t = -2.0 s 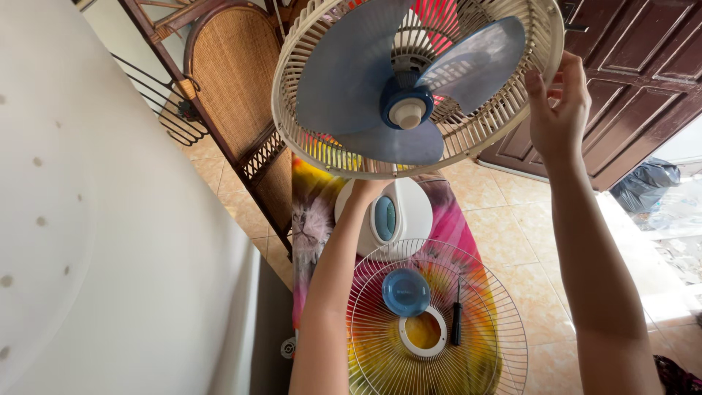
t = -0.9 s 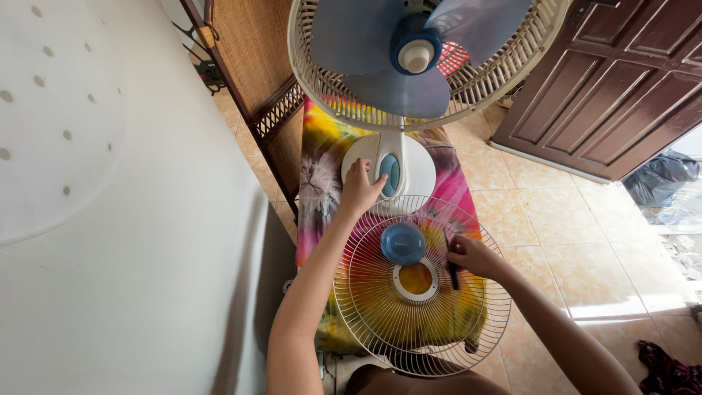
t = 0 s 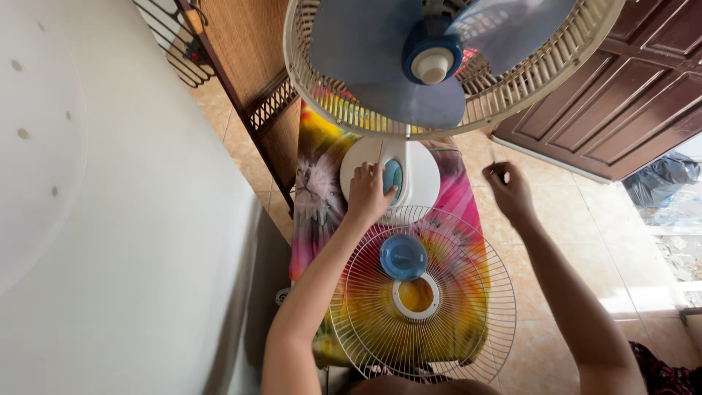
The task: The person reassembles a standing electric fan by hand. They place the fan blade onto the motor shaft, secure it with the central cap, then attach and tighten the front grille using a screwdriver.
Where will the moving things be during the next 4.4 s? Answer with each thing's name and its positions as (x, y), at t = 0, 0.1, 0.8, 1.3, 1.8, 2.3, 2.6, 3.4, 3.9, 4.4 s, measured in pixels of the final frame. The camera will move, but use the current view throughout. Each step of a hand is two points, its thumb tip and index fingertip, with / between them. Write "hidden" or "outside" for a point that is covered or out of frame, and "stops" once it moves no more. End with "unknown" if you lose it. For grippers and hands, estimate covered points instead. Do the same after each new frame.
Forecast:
white wire front fan grille: (421, 296) (421, 296) (421, 296) (421, 296) (421, 296) (431, 293) (431, 294) (398, 167) (391, 144) (389, 141)
round blue plastic cap: (404, 257) (404, 257) (414, 249) (414, 259) (435, 250) (462, 241) (514, 195) (402, 259) (390, 265) (390, 265)
black-handled screwdriver: (497, 170) (482, 195) (473, 229) (452, 247) (476, 245) (513, 249) (567, 216) (437, 238) (434, 242) (425, 257)
left hand: (398, 189)/(384, 168) (407, 219)/(397, 195) (410, 264)/(409, 251) (407, 237)/(409, 236) (344, 349)/(374, 323) (353, 338)/(351, 331) (374, 275)/(370, 273) (258, 157)/(279, 171) (242, 138)/(258, 147) (244, 145)/(259, 145)
right hand: (486, 170)/(488, 170) (468, 197)/(474, 195) (458, 227)/(461, 223) (435, 245)/(436, 232) (457, 245)/(461, 240) (488, 233)/(486, 232) (541, 193)/(536, 192) (419, 241)/(424, 235) (434, 241)/(427, 226) (477, 198)/(490, 171)

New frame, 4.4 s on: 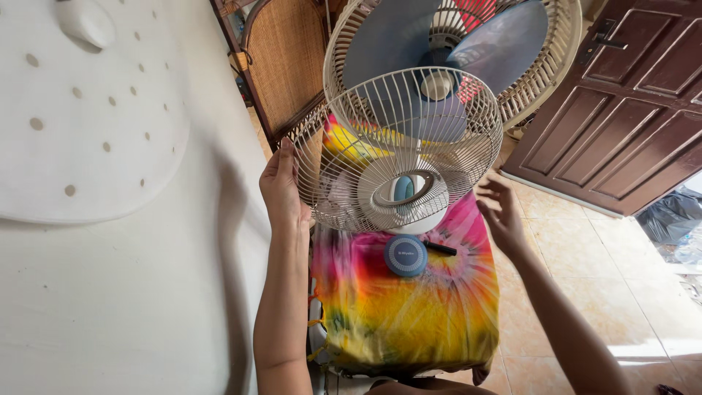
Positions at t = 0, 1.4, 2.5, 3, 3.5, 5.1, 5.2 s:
white wire front fan grille: (399, 151) (451, 89) (447, 76) (445, 74) (443, 75) (456, 76) (455, 75)
left hand: (284, 147)/(296, 148) (359, 135)/(310, 91) (368, 124)/(311, 85) (367, 116)/(311, 82) (369, 110)/(313, 73) (427, 88)/outside (448, 73)/outside
right hand: (476, 203)/(486, 180) (499, 147)/(526, 115) (490, 135)/(530, 108) (487, 130)/(529, 104) (483, 138)/(519, 119) (476, 155)/(492, 151) (476, 155)/(493, 151)

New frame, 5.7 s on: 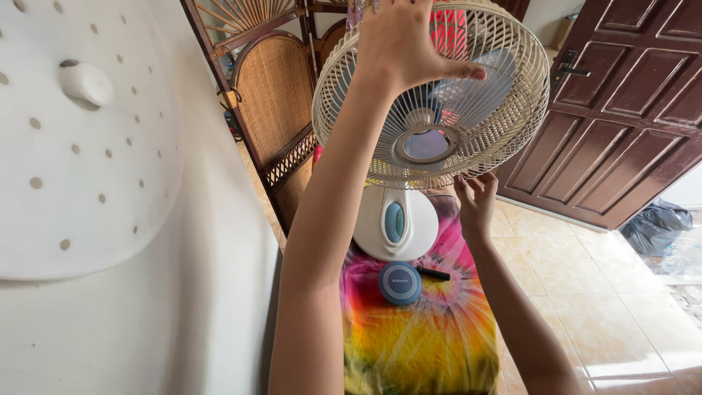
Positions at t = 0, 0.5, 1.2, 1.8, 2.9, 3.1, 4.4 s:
white wire front fan grille: (432, 103) (432, 107) (428, 110) (421, 119) (422, 116) (427, 115) (419, 122)
black-handled screwdriver: (432, 273) (432, 273) (432, 273) (432, 273) (432, 273) (432, 273) (467, 84)
right hand: (458, 181)/(476, 173) (457, 182)/(480, 171) (458, 183)/(477, 170) (517, 162)/(550, 136) (503, 126)/(505, 97) (420, 246)/(419, 239) (459, 80)/(473, 67)

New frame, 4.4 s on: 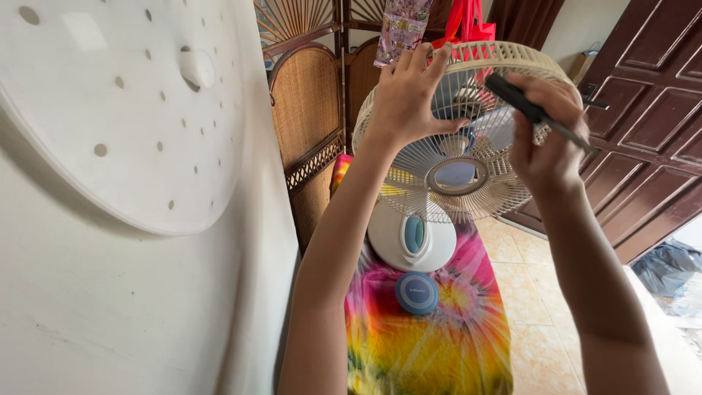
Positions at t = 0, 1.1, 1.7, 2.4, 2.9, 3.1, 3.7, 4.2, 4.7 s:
white wire front fan grille: (463, 143) (463, 147) (471, 131) (467, 124) (470, 126) (473, 127) (473, 128) (473, 131) (462, 136)
black-handled screwdriver: (535, 112) (567, 176) (575, 164) (564, 164) (562, 168) (565, 168) (572, 205) (501, 216) (485, 218)
left hand: (468, 132)/(444, 45) (383, 179)/(356, 159) (380, 176)/(357, 149) (388, 163)/(348, 146) (446, 129)/(389, 69) (477, 126)/(443, 17) (472, 130)/(447, 27) (471, 131)/(459, 31) (470, 131)/(458, 24)
right hand: (520, 107)/(538, 96) (584, 181)/(561, 163) (597, 167)/(586, 141) (584, 165)/(569, 143) (585, 170)/(572, 145) (587, 169)/(576, 144) (574, 195)/(572, 181) (482, 202)/(496, 206) (472, 204)/(480, 205)

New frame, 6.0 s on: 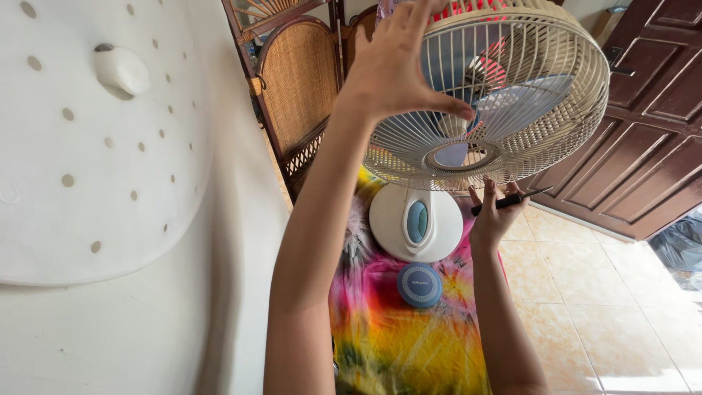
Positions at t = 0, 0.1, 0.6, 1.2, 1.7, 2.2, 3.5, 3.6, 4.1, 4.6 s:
black-handled screwdriver: (508, 201) (509, 200) (505, 197) (500, 207) (577, 172) (562, 82) outside outside outside (571, 38)
left hand: (461, 118)/outside (477, 114)/outside (471, 123)/outside (486, 131)/(457, 16) (481, 134)/(455, 18) (479, 130)/(456, 13) (481, 126)/(455, 8) (480, 126)/(455, 8) (484, 126)/(457, 8) (486, 124)/(461, 5)
right hand: (493, 184)/(510, 186) (493, 184)/(510, 187) (489, 183)/(506, 182) (493, 194)/(502, 191) (567, 176)/(578, 157) (560, 84)/(571, 67) outside outside outside/(541, 11) outside/(558, 17)

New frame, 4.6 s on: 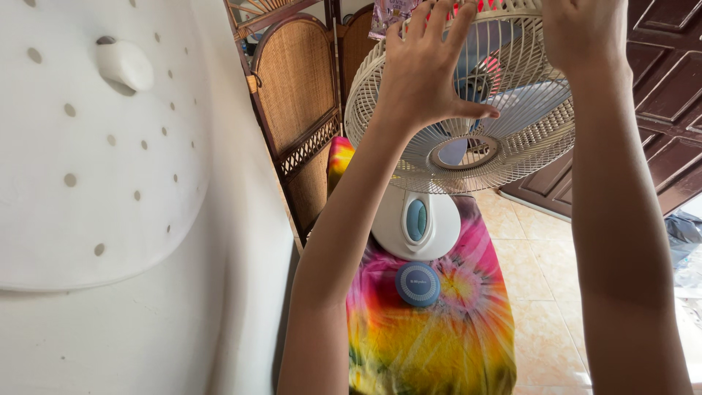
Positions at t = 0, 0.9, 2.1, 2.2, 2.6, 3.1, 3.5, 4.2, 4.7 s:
black-handled screwdriver: (576, 33) (604, 103) (605, 157) (564, 180) (472, 227) (449, 208) (445, 203) stops
left hand: (491, 118)/outside (489, 116)/(463, 3) (393, 175)/(408, 154) (393, 176)/(407, 155) (403, 165)/(405, 156) (408, 170)/(415, 161) (410, 174)/(418, 166) (385, 170)/(407, 152) (388, 174)/(408, 158)
right hand: outside/(562, 13) (532, 140)/(612, 58) (609, 153)/(607, 128) (561, 185)/(559, 176) (477, 235)/(482, 230) (452, 214)/(450, 200) (449, 208)/(448, 195) (443, 206)/(445, 197) (442, 203)/(449, 198)

